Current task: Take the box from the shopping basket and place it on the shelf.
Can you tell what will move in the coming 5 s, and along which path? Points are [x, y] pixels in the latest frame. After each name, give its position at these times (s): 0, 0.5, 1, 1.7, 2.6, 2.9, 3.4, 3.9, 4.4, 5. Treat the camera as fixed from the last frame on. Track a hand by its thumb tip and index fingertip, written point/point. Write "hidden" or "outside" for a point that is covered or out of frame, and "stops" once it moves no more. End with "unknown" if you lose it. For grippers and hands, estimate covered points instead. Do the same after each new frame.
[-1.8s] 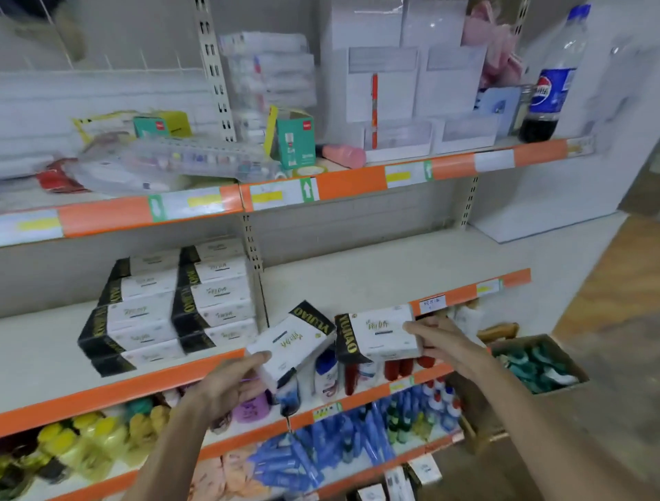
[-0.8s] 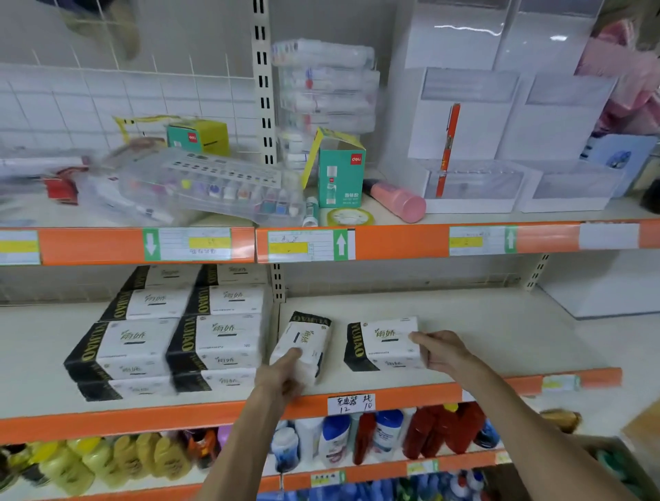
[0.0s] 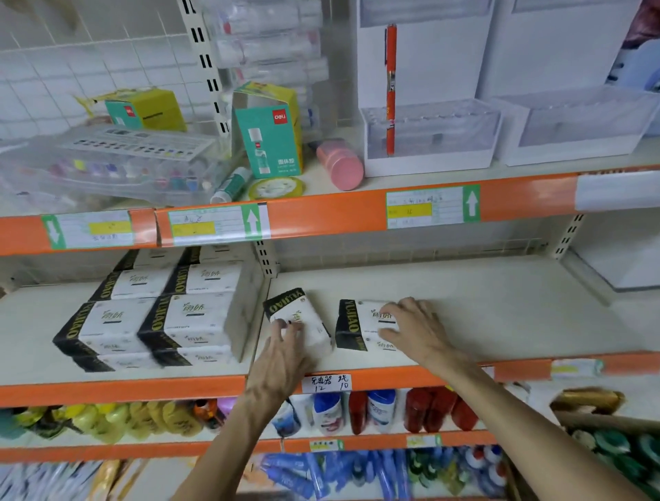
white and black tissue box: [298, 323] [300, 318] [302, 312] [303, 286] [302, 272] stops
white and black tissue box: [372, 324] [380, 316] [374, 315] [365, 281] [361, 266] stops
left hand: [312, 350]/[302, 327] [290, 353]/[298, 311] [284, 345]/[287, 305] [291, 328]/[279, 284] [290, 314]/[280, 273] [302, 317]/[284, 279] [235, 419]/[238, 376] outside outside outside
right hand: [381, 329]/[382, 308] [386, 331]/[381, 307] [385, 339]/[381, 306] [387, 297]/[370, 274] [379, 290]/[363, 258] [347, 309]/[347, 277] [271, 381]/[283, 348] outside/[186, 490] outside outside

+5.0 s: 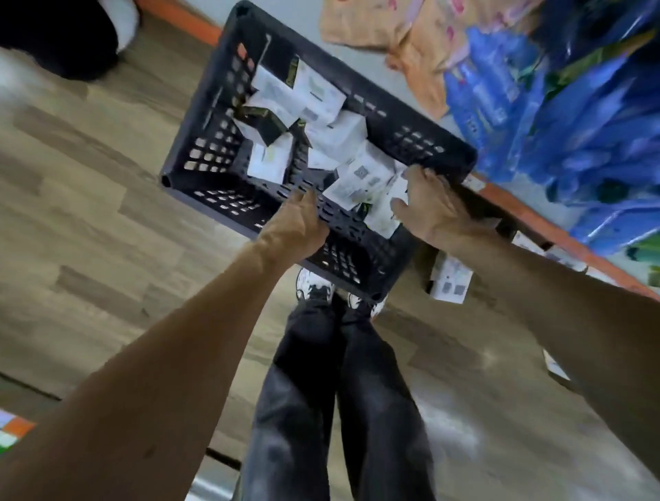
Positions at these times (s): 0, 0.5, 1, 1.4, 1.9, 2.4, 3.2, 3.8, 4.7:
white and black tissue box: [359, 176] [359, 176] [364, 176] [355, 186] [341, 191] hidden hidden hidden hidden
white and black tissue box: [387, 210] [387, 210] [379, 225] [369, 235] [382, 211] outside hidden hidden hidden
left hand: [320, 221]/[309, 195] [336, 200]/[323, 189] [352, 201]/[332, 184] [346, 205]/[326, 193] [326, 198]/[299, 187] outside unknown
right hand: [396, 196]/[410, 175] [390, 181]/[413, 154] [383, 194]/[403, 172] [373, 212]/[391, 195] [382, 222]/[414, 184] outside unknown

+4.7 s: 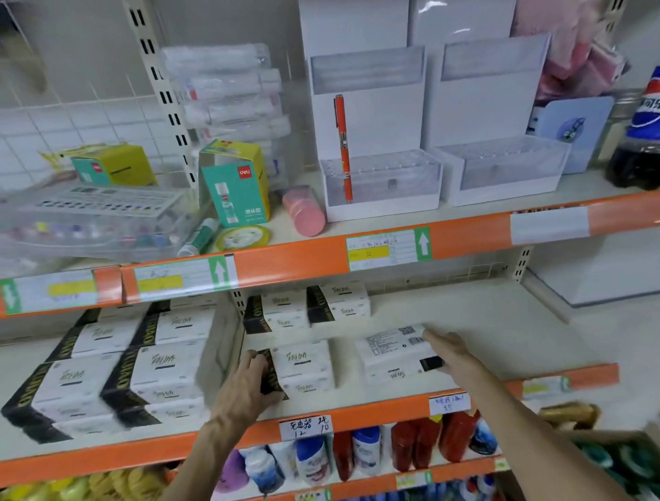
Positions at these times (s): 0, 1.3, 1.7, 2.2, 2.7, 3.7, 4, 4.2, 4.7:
white and black tissue box: [297, 369] [281, 358] [276, 360] [277, 357] [276, 341] stops
white and black tissue box: [397, 353] [359, 346] [351, 344] [355, 348] [344, 333] stops
left hand: [284, 392]/[267, 372] [271, 382]/[265, 345] [265, 381]/[260, 344] [263, 376]/[260, 342] [258, 355]/[261, 329] [263, 361]/[267, 328] [267, 383]/[268, 353] [265, 398]/[261, 360] outside
right hand: [423, 339]/[421, 344] [355, 345]/[380, 324] [393, 360]/[363, 342] [360, 361]/[368, 329] [347, 344]/[356, 321] [359, 344]/[353, 315] [350, 375]/[355, 346] [322, 390]/[334, 353] outside/[280, 496]

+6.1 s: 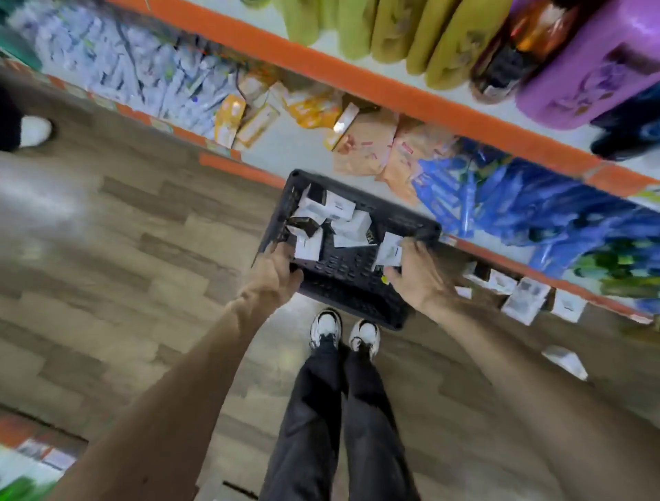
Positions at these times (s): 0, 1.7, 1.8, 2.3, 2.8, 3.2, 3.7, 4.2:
white and black tissue box: [330, 201] [326, 229] [326, 230] [325, 181] outside hidden hidden hidden
white and black tissue box: [352, 225] [359, 233] [362, 235] [427, 198] hidden hidden hidden hidden
left hand: [297, 266]/[291, 254] [314, 230]/[313, 232] [315, 231]/[310, 232] [291, 175]/[285, 178] outside unknown
right hand: [387, 264]/[401, 246] [356, 239]/[365, 241] [362, 242]/[371, 242] [447, 216]/[459, 212] outside unknown

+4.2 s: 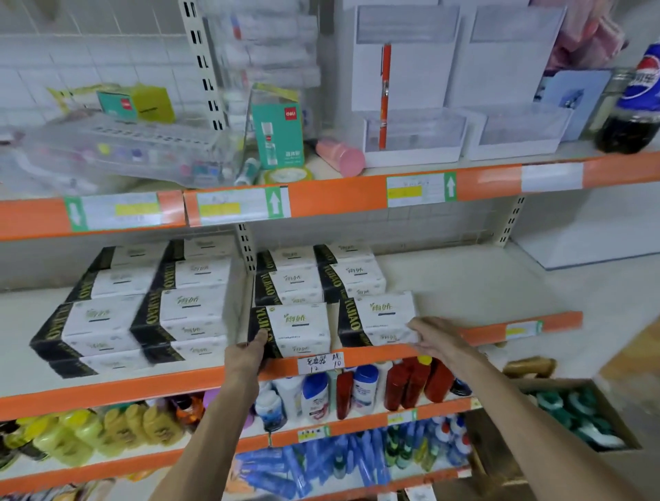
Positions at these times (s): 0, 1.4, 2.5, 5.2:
white and black tissue box: [377, 319] [360, 310] [357, 315] [357, 315]
left hand: [264, 332]/[263, 346] [263, 328]/[259, 335] outside outside
right hand: [407, 325]/[407, 327] [381, 311]/[390, 307] [182, 450]/[194, 434] outside

